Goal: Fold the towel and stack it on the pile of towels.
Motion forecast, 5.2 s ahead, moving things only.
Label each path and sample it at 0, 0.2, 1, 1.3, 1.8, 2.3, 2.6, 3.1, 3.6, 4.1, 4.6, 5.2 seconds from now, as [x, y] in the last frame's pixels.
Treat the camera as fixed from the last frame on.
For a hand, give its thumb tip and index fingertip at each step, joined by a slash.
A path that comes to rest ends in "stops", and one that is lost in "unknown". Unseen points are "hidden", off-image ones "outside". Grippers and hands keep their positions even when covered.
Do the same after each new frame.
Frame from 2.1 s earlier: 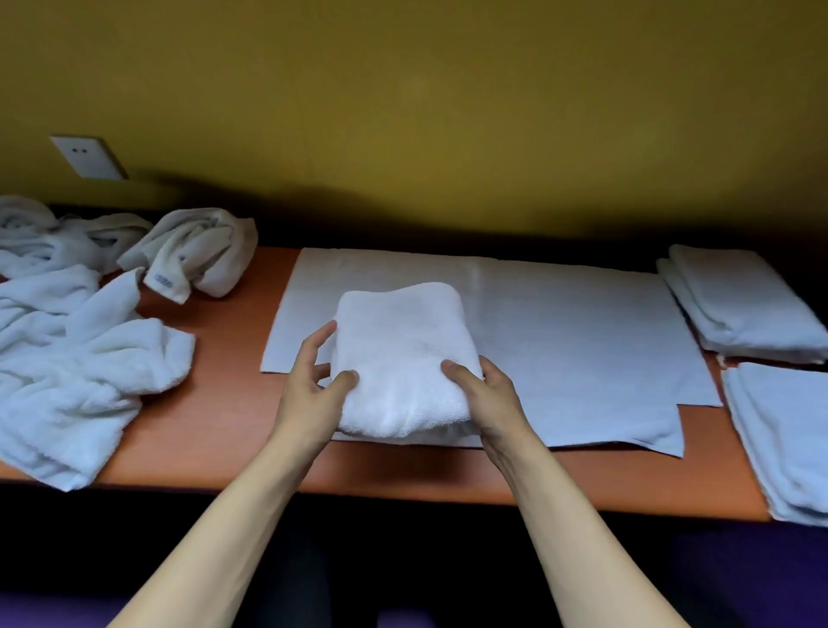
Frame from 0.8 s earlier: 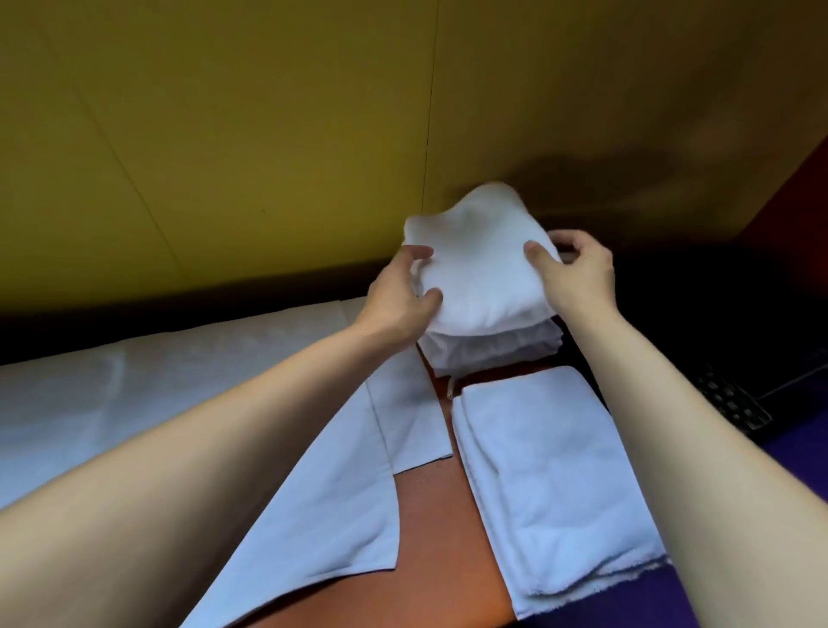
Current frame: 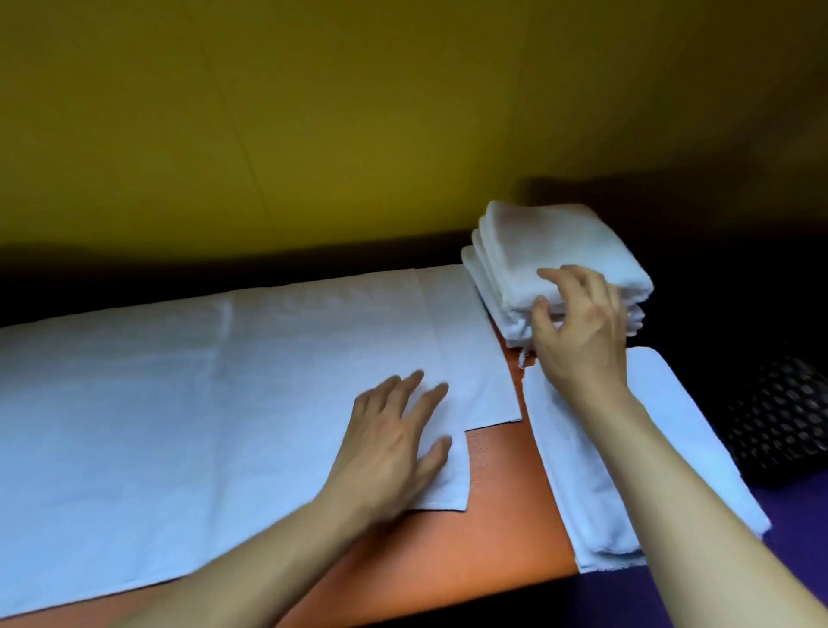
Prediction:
white towel: [220, 427] [220, 427] [197, 445] [195, 460] [165, 455] [83, 462] [54, 472] [47, 491] [49, 477] outside outside outside
left hand: [444, 440]/[439, 392] [429, 514]/[423, 452] [394, 530]/[382, 524] [373, 569]/[346, 549] [223, 570]/[242, 554] outside outside outside outside outside outside outside
right hand: [543, 301]/[544, 275] [463, 369]/[460, 347] [408, 347]/[418, 361] [419, 322]/[422, 329] [398, 287]/[415, 297] [234, 196]/[242, 211] [95, 204]/[127, 212] [8, 293]/[21, 288] [141, 574]/[191, 573] outside outside [32, 515]/[24, 524]

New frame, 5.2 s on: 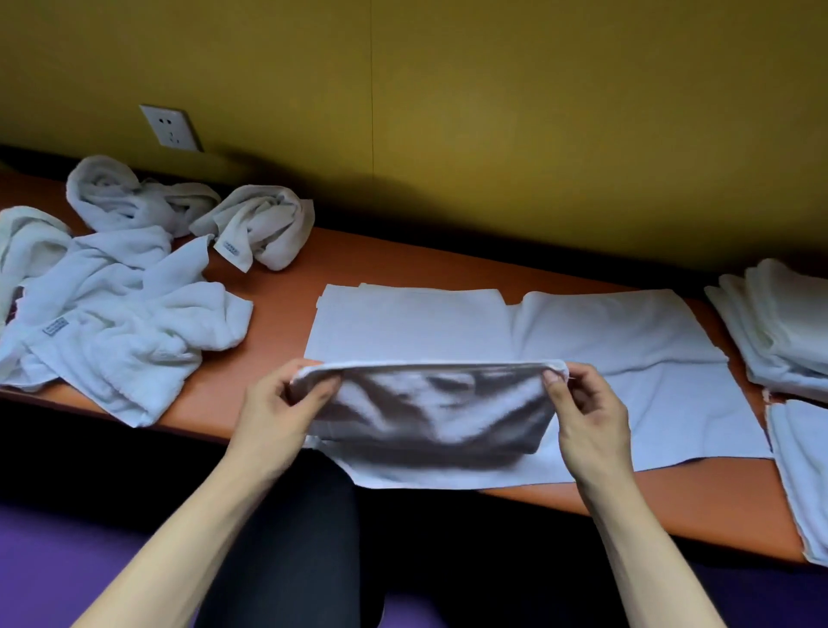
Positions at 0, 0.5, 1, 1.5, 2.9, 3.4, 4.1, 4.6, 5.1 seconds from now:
white towel: [427, 382] [426, 342] [418, 342] [417, 344] [371, 339] [372, 342] [501, 367] [736, 464] outside
left hand: [335, 383]/[335, 387] [357, 275]/[349, 295] [395, 392]/[397, 365] [384, 388]/[399, 364] [346, 366]/[309, 360] [351, 373]/[345, 381] [454, 349]/[436, 346] [715, 461]/[691, 424] outside
right hand: [546, 373]/[544, 376] [509, 273]/[507, 286] [483, 348]/[489, 333] [501, 370]/[515, 393] [414, 321]/[421, 311] [381, 287]/[404, 297] [582, 334]/[579, 337] outside outside

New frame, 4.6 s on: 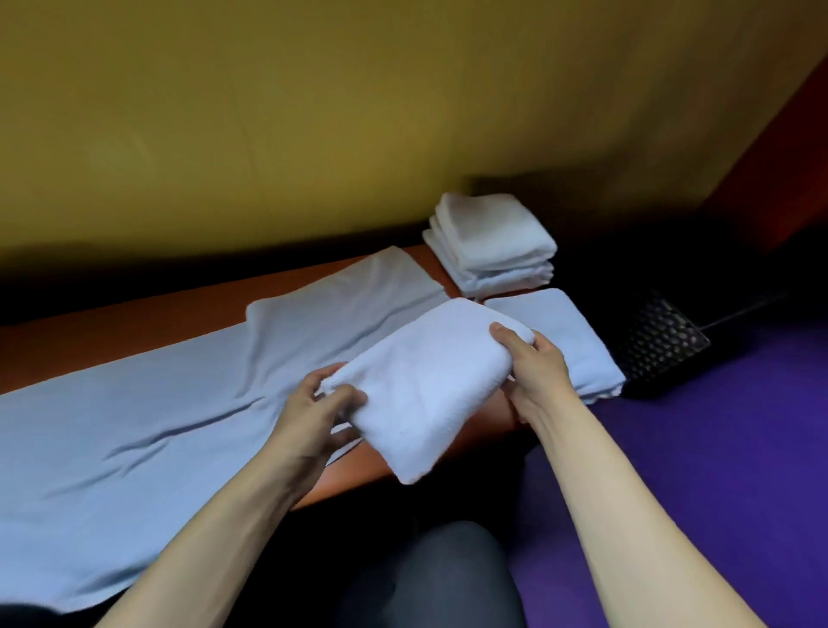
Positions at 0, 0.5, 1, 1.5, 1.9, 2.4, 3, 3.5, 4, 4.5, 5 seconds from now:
white towel: [424, 382] [557, 340] [566, 321] stops
white towel: [220, 408] [220, 408] [220, 408] [220, 408] [274, 402] [246, 386] [212, 383] [237, 383] [261, 389] [169, 406] [135, 426]
left hand: [360, 400]/[359, 372] [574, 389]/[554, 344] [558, 392]/[544, 350] [352, 401]/[337, 372] [159, 410]/[129, 388] [129, 369]/[101, 345] [393, 424]/[398, 388] [389, 402]/[403, 399] [447, 377]/[434, 367] [260, 396]/[255, 424] outside
right hand: [491, 330]/[498, 331] [561, 280]/[571, 251] [533, 309]/[532, 286] [471, 323]/[461, 300] [341, 376]/[340, 347] [266, 414]/[278, 364] [394, 310]/[399, 293] [403, 294]/[428, 286] [431, 242]/[442, 243] [344, 212]/[348, 211] [111, 245]/[116, 241]

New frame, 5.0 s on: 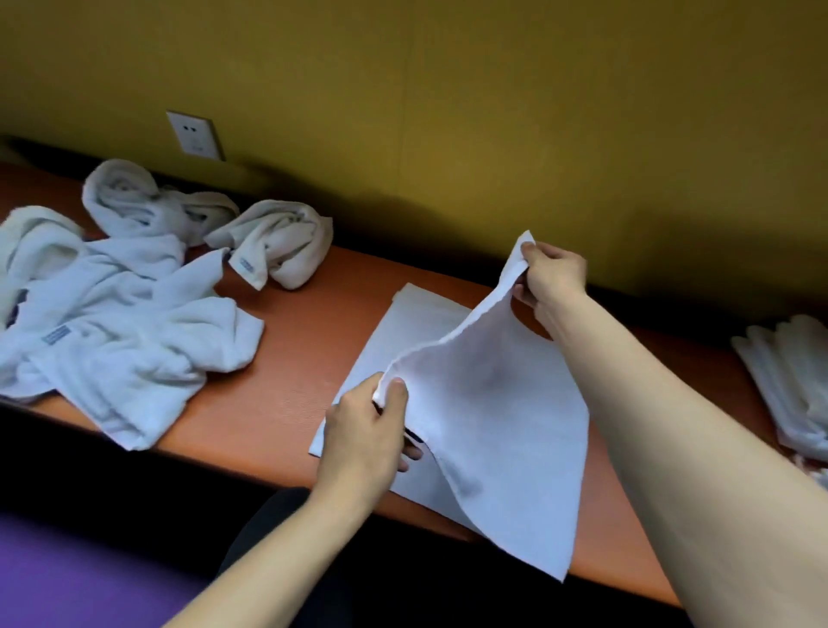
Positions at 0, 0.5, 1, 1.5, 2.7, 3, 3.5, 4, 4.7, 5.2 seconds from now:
white towel: [485, 414] [448, 416] [460, 410] [470, 421] [495, 450] [485, 418] [484, 421] [476, 415] [417, 392] [419, 407]
left hand: [396, 382]/[406, 409] [325, 414]/[319, 442] [330, 434]/[314, 454] [333, 455]/[317, 453] [380, 396]/[378, 399] [389, 335]/[382, 343] [410, 397]/[406, 380] [401, 413]/[394, 376] [337, 370]/[348, 370] [378, 420]/[360, 395]
right hand: [526, 247]/[523, 243] [441, 264]/[446, 262] [527, 508]/[553, 499] [573, 565]/[579, 584] [649, 464]/[656, 467] [619, 393]/[621, 395] [596, 434]/[611, 449] [573, 427]/[579, 439] [388, 377]/[381, 379] [456, 416]/[466, 417]

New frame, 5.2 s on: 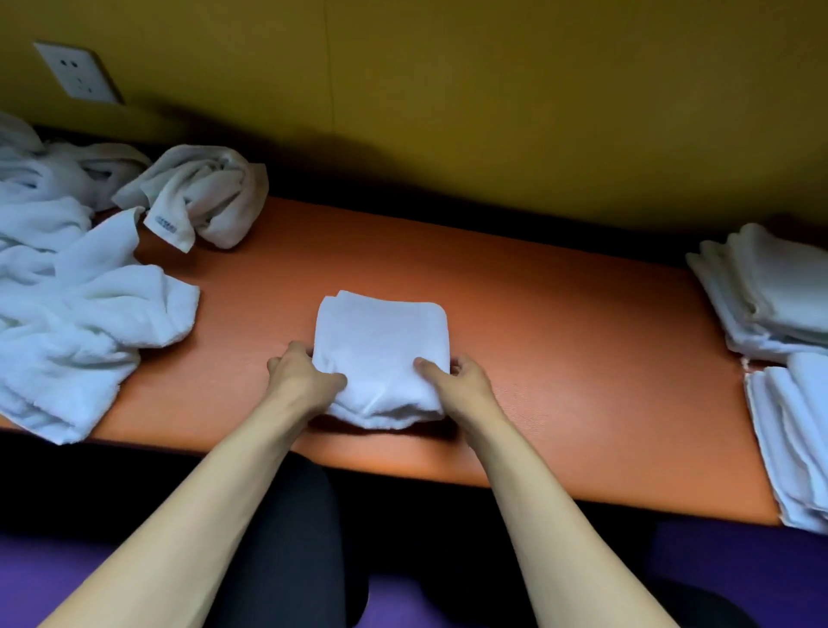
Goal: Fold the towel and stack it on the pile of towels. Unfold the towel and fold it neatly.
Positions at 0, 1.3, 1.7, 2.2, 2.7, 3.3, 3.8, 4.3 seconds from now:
white towel: [382, 359] [803, 400] [769, 400] [822, 407] stops
white towel with label: [80, 326] [80, 326] [80, 326] [80, 326] [80, 326] [80, 326] [86, 320] [200, 363]
left hand: [338, 377]/[317, 354] outside outside [794, 434]/[787, 393] [531, 393]/[518, 356] [189, 392]/[179, 351] [126, 370]/[106, 362] [240, 377]/[243, 354]
right hand: [418, 362]/[430, 362] outside outside outside [603, 372]/[607, 323] [293, 342]/[282, 302] [233, 351]/[222, 317] [271, 328]/[263, 319]

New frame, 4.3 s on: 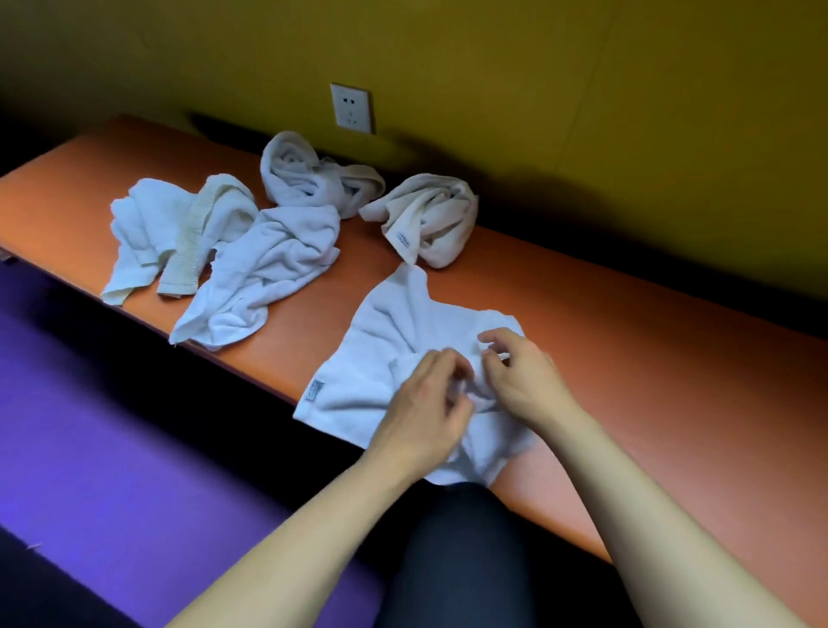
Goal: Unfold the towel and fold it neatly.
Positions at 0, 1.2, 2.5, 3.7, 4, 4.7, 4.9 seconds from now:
white towel with label: [411, 369] [509, 346] outside [653, 452] [664, 447] [633, 418] [663, 432]
left hand: [464, 398]/[471, 376] [495, 230]/[484, 226] [356, 120]/outside [515, 256]/[514, 248] [592, 303]/[589, 281] outside outside
right hand: [486, 355]/[475, 343] [717, 341]/[712, 340] unknown

